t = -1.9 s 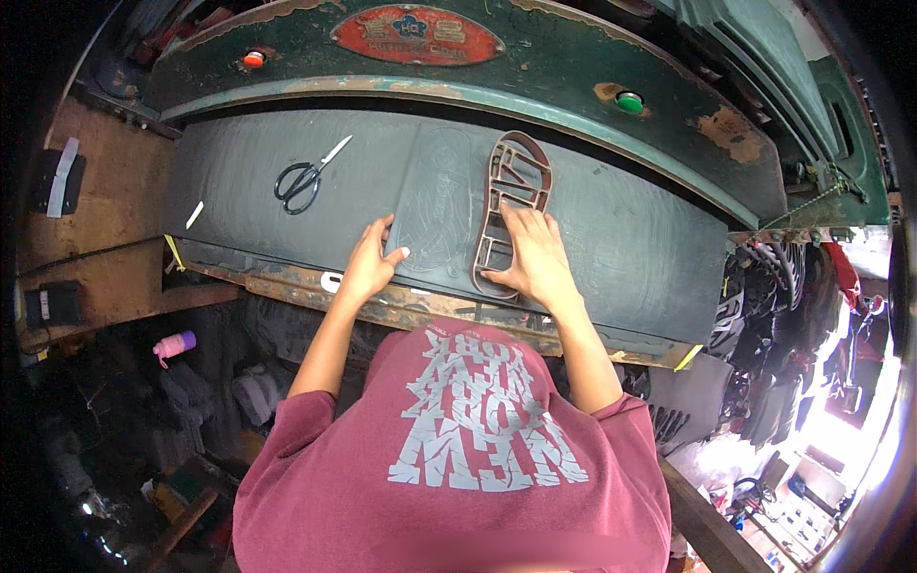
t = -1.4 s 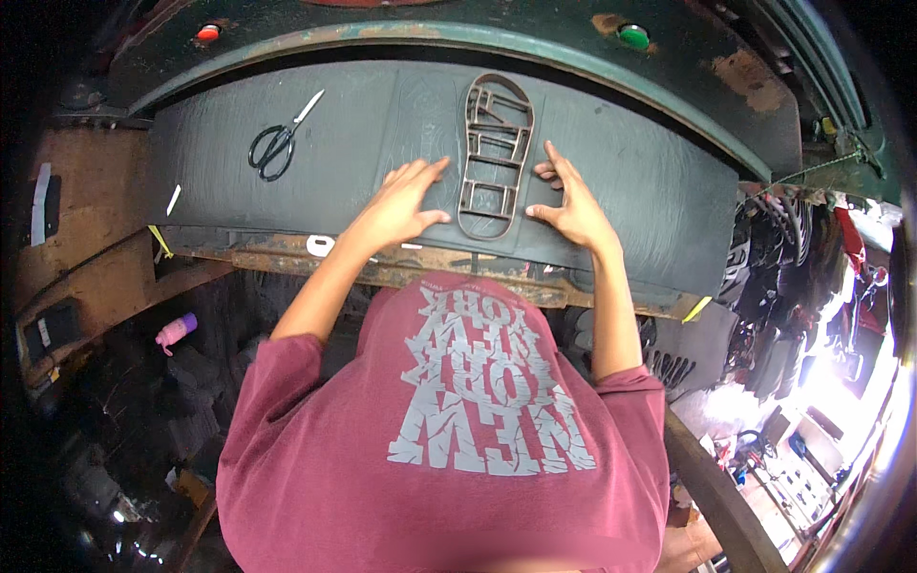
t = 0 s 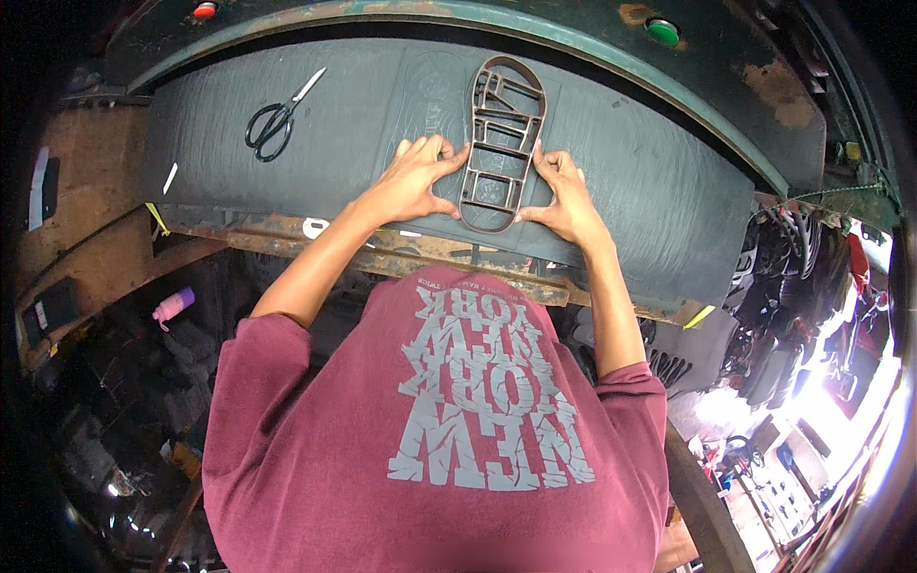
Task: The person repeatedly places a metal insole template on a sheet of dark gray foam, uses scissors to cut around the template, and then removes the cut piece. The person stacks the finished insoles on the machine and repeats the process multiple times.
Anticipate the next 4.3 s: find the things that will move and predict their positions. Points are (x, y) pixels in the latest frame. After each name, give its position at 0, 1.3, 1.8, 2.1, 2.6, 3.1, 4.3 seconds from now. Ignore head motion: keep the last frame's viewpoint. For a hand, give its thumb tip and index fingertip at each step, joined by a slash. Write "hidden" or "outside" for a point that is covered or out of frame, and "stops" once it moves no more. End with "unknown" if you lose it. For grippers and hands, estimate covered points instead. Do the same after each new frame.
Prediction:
metal insole-shaped cutting die: (502, 143) (489, 159) stops
green sliding press head: (466, 10) (466, 10) (464, 20) (447, 69) (430, 115) (465, 109) (467, 32)
left hand: (452, 219)/(469, 152) (372, 101)/(375, 66) (114, 83)/(100, 77) (107, 122)/(95, 109) (113, 150)/(96, 158) (169, 64)/(161, 62) (125, 71)/(116, 66)
right hand: (517, 225)/(532, 145) (603, 136)/(623, 96) (672, 40)/(758, 42) (655, 84)/(747, 85) (617, 136)/(714, 124) (622, 121)/(698, 111) (657, 57)/(731, 54)

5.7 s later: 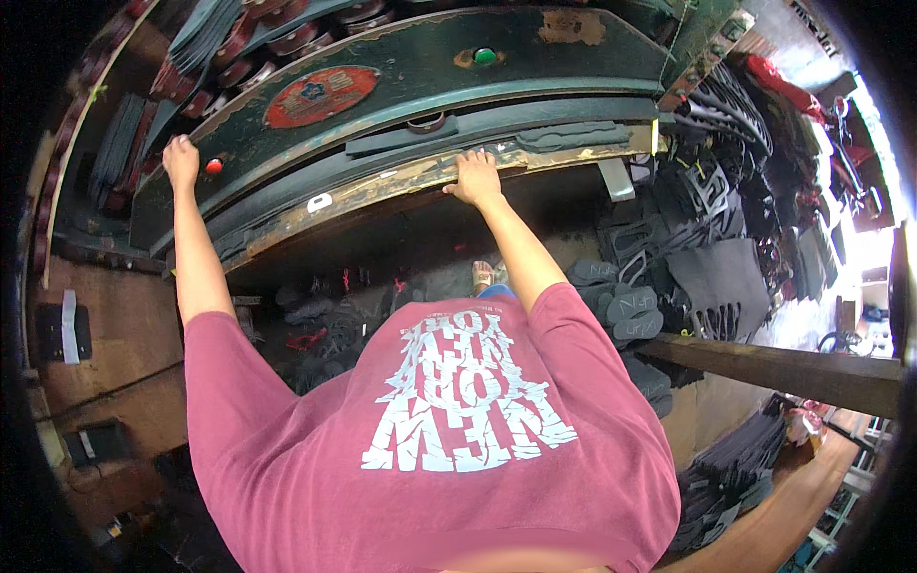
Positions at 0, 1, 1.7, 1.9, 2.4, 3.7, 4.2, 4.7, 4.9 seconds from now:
metal insole-shaped cutting die: (427, 123) (427, 123) hidden hidden hidden (510, 204) (506, 171) (580, 152) (570, 156)
dark gray foam sheet: (401, 140) (401, 140) (452, 138) (504, 133) (476, 161) (345, 179) stops
gray foam insole: hidden hidden hidden (500, 170) (474, 187) (504, 177) (436, 150) outside outside
green sliding press head: (380, 86) (371, 85) (374, 80) (373, 75) (356, 78) stops
left hand: (182, 136)/(182, 134) (195, 118)/(188, 117) (196, 117)/(190, 117) (195, 113)/(189, 113) (194, 114)/(184, 108) (371, 233)/(365, 223) (413, 171)/(415, 142) (312, 30)/(302, 30) outside
right hand: (445, 191)/(460, 160) (454, 231)/(471, 200) (491, 176)/(493, 164) (585, 165)/(557, 161) (559, 186)/(529, 182) (568, 196)/(536, 180) (512, 203)/(510, 182) (560, 190)/(572, 172) (544, 203)/(556, 175)

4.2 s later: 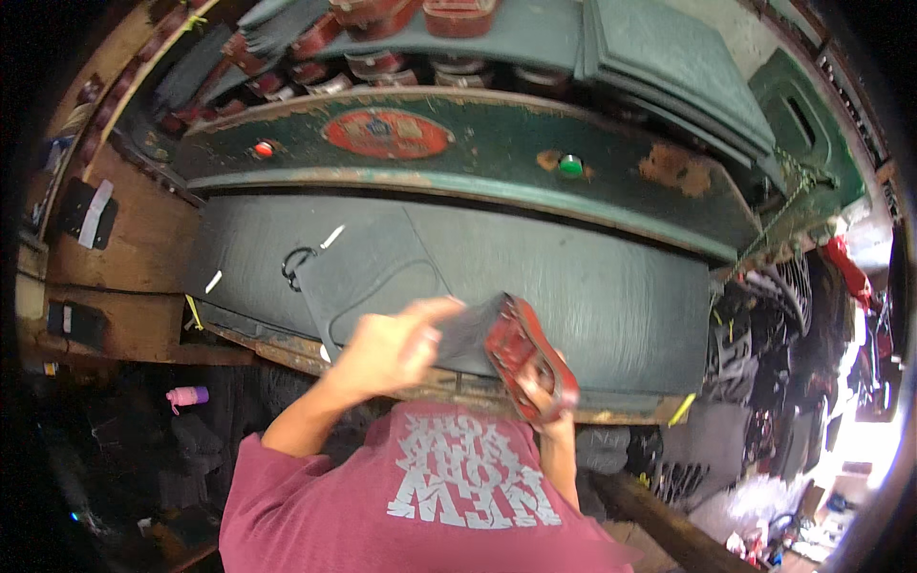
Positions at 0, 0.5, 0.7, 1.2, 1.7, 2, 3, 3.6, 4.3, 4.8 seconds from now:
metal insole-shaped cutting die: (530, 358) (619, 332) (609, 326) (605, 334) stops
dark gray foam sheet: (370, 279) (370, 279) (370, 279) (370, 279) (368, 310) (392, 330) (416, 355) (414, 352) (415, 351) (407, 352)
black-handled scissors: (305, 261) (305, 261) (305, 261) (305, 261) (319, 255) (319, 253) (396, 330) (400, 336) (402, 333) (397, 315)
gray foam insole: (466, 329) (412, 24) outside outside outside hidden hidden hidden hidden hidden
left hand: (434, 338)/(450, 303) (380, 110)/(371, 101) (448, 25)/(430, 13) (300, 209)/(293, 192) (310, 259)/(307, 245) (315, 266)/(310, 252) (407, 324)/(415, 317) (405, 330)/(418, 325) (406, 328)/(418, 323) (409, 310)/(414, 321)
right hand: (521, 387)/(533, 352) (582, 356)/(602, 344) (562, 357)/(587, 335) (448, 345)/(450, 312) (445, 351)/(439, 334) (476, 319)/(479, 298) (435, 296)/(447, 278) (429, 295)/(444, 278) (433, 294)/(446, 281) (430, 295)/(436, 287)

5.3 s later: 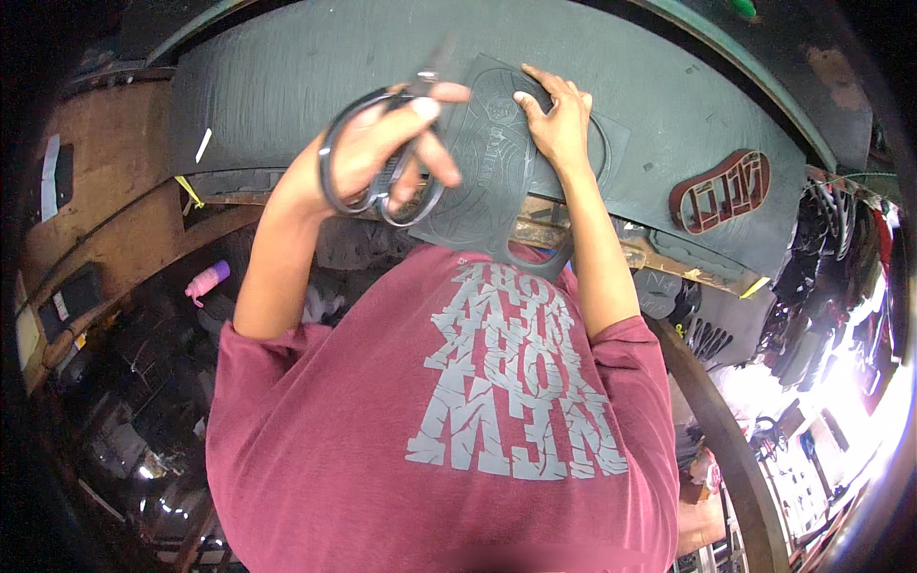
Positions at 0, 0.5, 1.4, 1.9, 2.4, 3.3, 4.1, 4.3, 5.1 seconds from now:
dark gray foam sheet: (519, 165) (515, 66) (437, 148) (429, 150) (428, 152) (428, 147) (528, 71) (529, 75) (558, 92)
black-handled scissors: (394, 136) (288, 188) (442, 155) (454, 148) (451, 147) (324, 132) (289, 108) stops
left hand: (428, 98)/(458, 94) (291, 156)/(309, 135) (458, 148)/(470, 137) (466, 143)/(480, 134) (464, 142)/(478, 137) (350, 99)/(351, 95) (448, 115)/(464, 92) (465, 89)/(483, 87) (435, 125)/(413, 115)
right hand: (517, 97)/(525, 69) (615, 62)/(625, 60) (497, 106)/(506, 69) (496, 102)/(504, 71) (494, 100)/(501, 77) (507, 115)/(513, 71) (548, 177)/(507, 143) (545, 168)/(509, 153) (701, 181)/(719, 190)

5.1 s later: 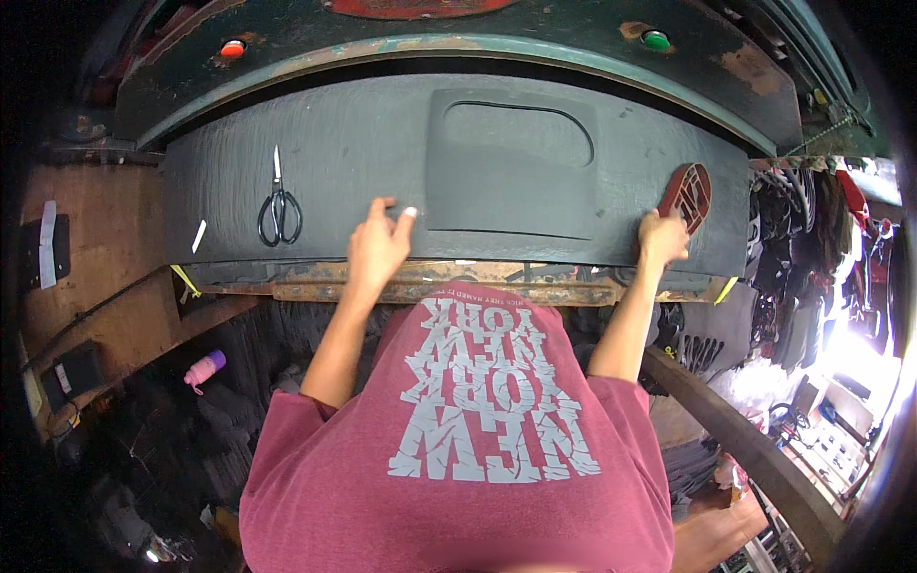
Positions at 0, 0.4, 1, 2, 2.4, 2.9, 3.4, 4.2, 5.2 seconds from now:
metal insole-shaped cutting die: (685, 203) (545, 172) (518, 195) (509, 197) (509, 198) (512, 198) (513, 190) stops
left hand: (411, 211)/(390, 204) (404, 176)/(391, 143) (423, 219)/(419, 202) (414, 217)/(408, 206) (415, 216)/(410, 206) (422, 218)/(418, 205) (452, 224)/(433, 202) (442, 216)/(437, 184) (429, 218)/(428, 191)
right hand: (652, 211)/(670, 214) (573, 221)/(574, 214) (548, 241)/(595, 217) (537, 246)/(587, 215) (538, 246)/(588, 216) (540, 246)/(590, 216) (561, 240)/(604, 219) (571, 234)/(602, 214) (567, 237)/(595, 220)

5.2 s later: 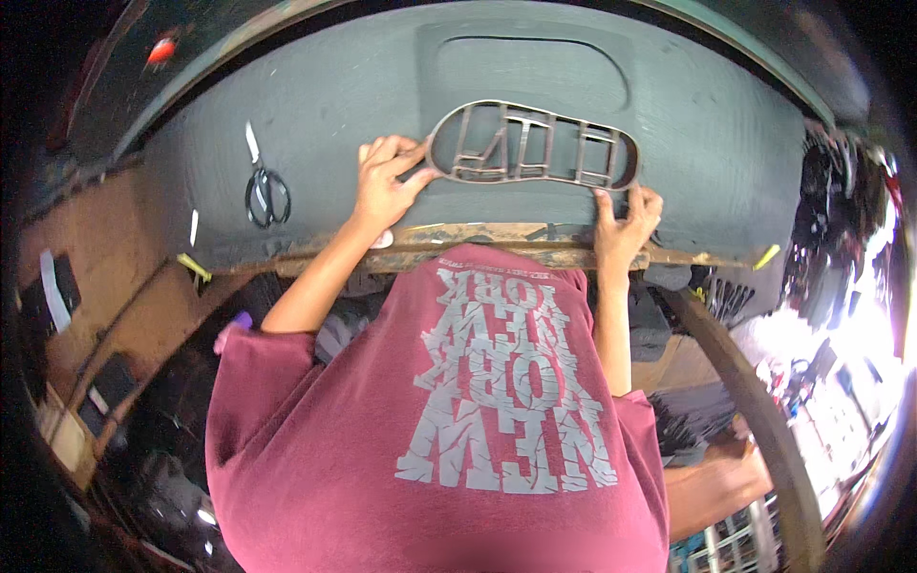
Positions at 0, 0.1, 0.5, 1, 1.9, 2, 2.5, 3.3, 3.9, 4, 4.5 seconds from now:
metal insole-shaped cutting die: (532, 146) (534, 148) (520, 141) (511, 139) (539, 143) (537, 140) (527, 153) stops
green sliding press head: (201, 29) (201, 29) (201, 29) (201, 29) (201, 29) (201, 29) (201, 29) (449, 76) (443, 91) stops
left hand: (434, 175)/(430, 145) (427, 176)/(425, 147) (424, 179)/(409, 167) (407, 173)/(400, 167) (443, 183)/(426, 147) (443, 181)/(428, 146) (164, 123)/(158, 108) (137, 221)/(107, 229) (151, 227)/(123, 234) stops
right hand: (595, 193)/(629, 177) (590, 192)/(628, 173) (567, 200)/(631, 164) (567, 200)/(631, 166) (587, 196)/(638, 166) (590, 195)/(639, 166) (734, 100)/(765, 83) (729, 142)/(826, 165) (714, 175)/(802, 201) (715, 176)/(803, 202) (710, 166)/(795, 189)

